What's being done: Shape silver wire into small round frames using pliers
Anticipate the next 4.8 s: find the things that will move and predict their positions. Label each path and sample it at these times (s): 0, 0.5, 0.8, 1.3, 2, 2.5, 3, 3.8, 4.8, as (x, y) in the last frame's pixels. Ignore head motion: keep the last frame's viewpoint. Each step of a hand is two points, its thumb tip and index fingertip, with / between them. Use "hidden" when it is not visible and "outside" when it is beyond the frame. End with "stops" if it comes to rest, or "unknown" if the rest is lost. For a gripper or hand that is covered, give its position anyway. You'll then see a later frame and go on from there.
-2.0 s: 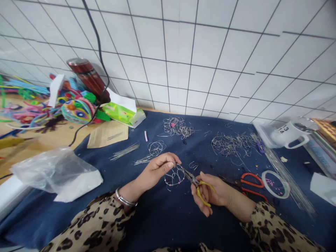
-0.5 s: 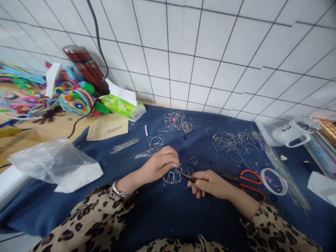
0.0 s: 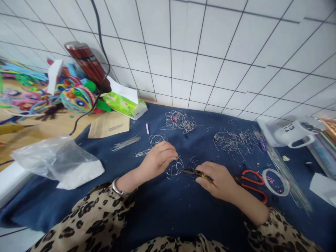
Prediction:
yellow-handled pliers: (200, 174) (198, 175) (197, 172) (203, 162) (198, 166) (198, 167) (200, 166) (202, 161) (199, 164)
round silver wire frame with beads: (175, 167) (175, 168) (175, 165) (176, 160) (180, 163) (180, 165) (181, 164) (178, 155) (178, 164)
left hand: (175, 157)/(178, 157) (176, 158)/(179, 158) (175, 155)/(177, 155) (172, 152)/(175, 151) (175, 157)/(177, 157) (177, 158)/(178, 157) (177, 157)/(179, 156) (173, 152)/(172, 153) (176, 152)/(174, 154)
right hand: (198, 180)/(196, 172) (195, 181)/(196, 171) (199, 180)/(198, 167) (202, 167)/(204, 158) (197, 171)/(201, 166) (200, 176)/(200, 163) (202, 174)/(203, 162) (204, 163)/(199, 164) (200, 171)/(201, 160)

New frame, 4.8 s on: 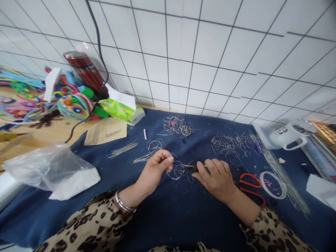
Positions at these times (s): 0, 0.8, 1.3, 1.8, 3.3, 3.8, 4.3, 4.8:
yellow-handled pliers: (196, 169) (197, 169) (198, 179) (199, 180) (196, 172) stops
left hand: (173, 158)/(171, 159) (173, 158)/(171, 159) (174, 164)/(173, 165) (175, 171)/(177, 171) (172, 162)/(173, 162) (174, 162)/(174, 163) (175, 167)/(176, 169) (176, 169)/(176, 170)
right hand: (198, 176)/(198, 165) (199, 171)/(195, 177) (200, 172)/(194, 187) (200, 172)/(196, 189) (197, 174)/(193, 175) (198, 172)/(195, 180) (197, 176)/(193, 177) (198, 173)/(195, 175)

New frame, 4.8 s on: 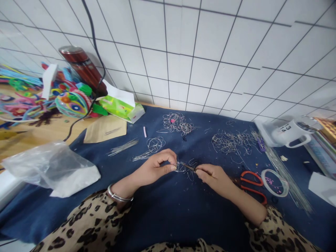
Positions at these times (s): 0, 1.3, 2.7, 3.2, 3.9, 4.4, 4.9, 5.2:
yellow-handled pliers: (195, 171) (203, 173) (198, 171) (197, 173) (195, 175) (197, 174) (204, 168) (200, 169)
round silver wire frame with beads: (181, 167) (181, 163) (181, 159) (181, 159) (180, 158) (179, 159) (184, 168) (185, 168)
left hand: (176, 167)/(176, 169) (172, 165)/(175, 166) (176, 169)/(180, 169) (180, 170)/(181, 170) (178, 168)/(178, 169) (178, 167)/(178, 169) (179, 176)/(180, 178) (181, 178)/(180, 181)
right hand: (198, 171)/(195, 173) (205, 166)/(200, 178) (202, 167)/(195, 176) (199, 171)/(194, 176) (199, 170)/(192, 180) (201, 174)/(199, 184) (203, 173)/(204, 162) (201, 174)/(201, 164)

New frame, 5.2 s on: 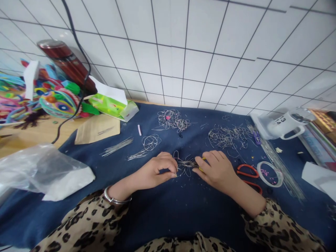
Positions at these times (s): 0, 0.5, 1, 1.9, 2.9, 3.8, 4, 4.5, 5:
yellow-handled pliers: (196, 165) (199, 158) (197, 158) (197, 157) (193, 163) (190, 177) (189, 179) (192, 172) (194, 166)
round silver wire frame with beads: (181, 165) (181, 154) (179, 153) (179, 150) (170, 159) (165, 162) (167, 165) (175, 163) (179, 160)
left hand: (176, 174)/(176, 177) (170, 161)/(172, 161) (164, 152)/(164, 154) (166, 151)/(167, 153) (158, 149)/(157, 150) (160, 151)/(159, 151) (162, 153)/(161, 155) (165, 154)/(164, 155) (166, 155)/(166, 156)
right hand: (198, 170)/(197, 160) (200, 160)/(198, 157) (199, 162)/(196, 161) (198, 160)/(197, 159) (194, 165)/(191, 170) (194, 168)/(186, 187) (192, 169)/(184, 189) (196, 165)/(187, 177) (195, 169)/(191, 168)

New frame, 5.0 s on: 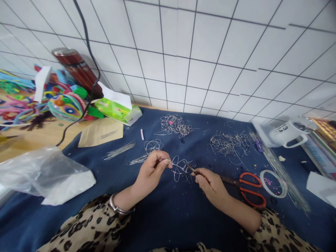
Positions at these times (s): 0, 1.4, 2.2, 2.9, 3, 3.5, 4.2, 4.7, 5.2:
round silver wire frame with beads: (181, 167) (183, 166) (183, 170) (177, 173) stops
left hand: (168, 161)/(168, 162) (172, 167)/(172, 167) (171, 167)/(172, 167) (171, 169)/(173, 168) (172, 169)/(173, 168) (173, 170)/(174, 170) (174, 170)/(176, 170) (173, 171)/(176, 171) (173, 172)/(175, 173)
right hand: (197, 177)/(193, 175) (197, 174)/(192, 175) (196, 177)/(192, 178) (199, 183)/(198, 175) (198, 182)/(197, 174) (192, 183)/(194, 174) (194, 183)/(195, 175) stops

